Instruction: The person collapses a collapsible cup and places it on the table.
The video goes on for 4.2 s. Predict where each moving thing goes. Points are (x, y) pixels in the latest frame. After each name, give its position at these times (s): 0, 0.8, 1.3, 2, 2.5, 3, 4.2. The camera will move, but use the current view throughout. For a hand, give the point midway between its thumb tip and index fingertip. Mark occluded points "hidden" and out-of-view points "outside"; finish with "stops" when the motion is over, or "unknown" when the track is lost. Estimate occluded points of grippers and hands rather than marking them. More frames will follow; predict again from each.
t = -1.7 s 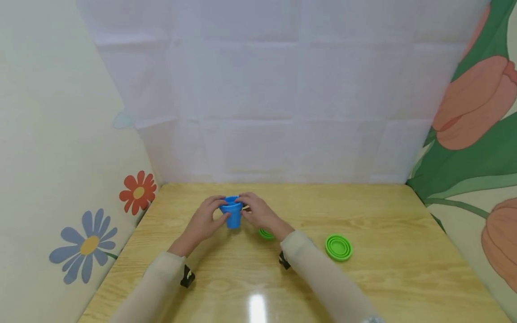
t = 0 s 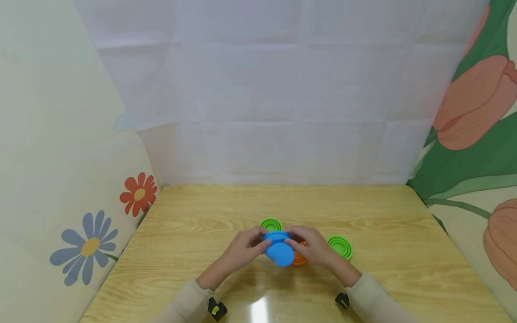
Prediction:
blue collapsible cup: (279, 248) (281, 248) (285, 249) (281, 252) (283, 257) (281, 252) (284, 259)
left hand: (255, 239) (260, 238) (262, 243) (261, 242) (262, 243) (257, 239) (265, 244)

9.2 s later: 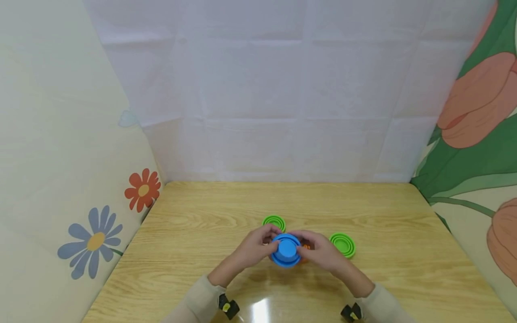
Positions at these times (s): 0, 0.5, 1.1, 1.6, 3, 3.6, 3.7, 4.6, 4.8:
blue collapsible cup: (286, 250) (287, 249) (287, 248) (287, 249) (287, 249) (286, 245) (286, 247) (284, 240) (285, 241)

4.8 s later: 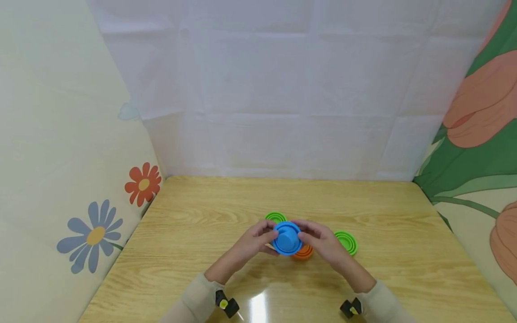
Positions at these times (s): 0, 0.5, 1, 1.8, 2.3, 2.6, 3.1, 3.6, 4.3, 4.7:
blue collapsible cup: (287, 239) (287, 241) (289, 244) (291, 249) (291, 245) (292, 245) (294, 246) (296, 245) (300, 236) (303, 237)
left hand: (263, 230) (265, 230) (267, 234) (270, 241) (269, 234) (269, 233) (272, 235) (275, 234) (278, 231) (282, 237)
right hand: (277, 226) (276, 228) (276, 230) (275, 233) (277, 229) (279, 229) (281, 230) (285, 226) (292, 225) (293, 225)

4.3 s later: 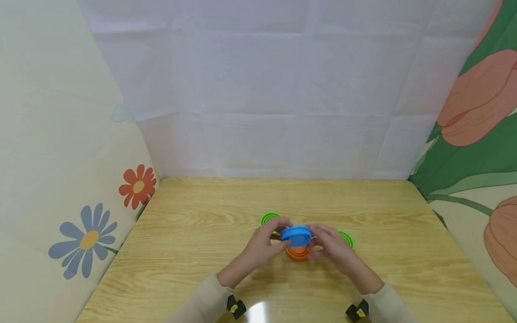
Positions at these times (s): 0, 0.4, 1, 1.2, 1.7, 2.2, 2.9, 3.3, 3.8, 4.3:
blue collapsible cup: (296, 236) (300, 238) (305, 241) (306, 242) (308, 244) (312, 235) (314, 216) (314, 210) stops
left hand: (275, 232) (278, 238) (285, 246) (288, 249) (288, 251) (290, 241) (286, 204) stops
right hand: (289, 226) (289, 225) (290, 225) (291, 226) (292, 229) (298, 221) (303, 205) stops

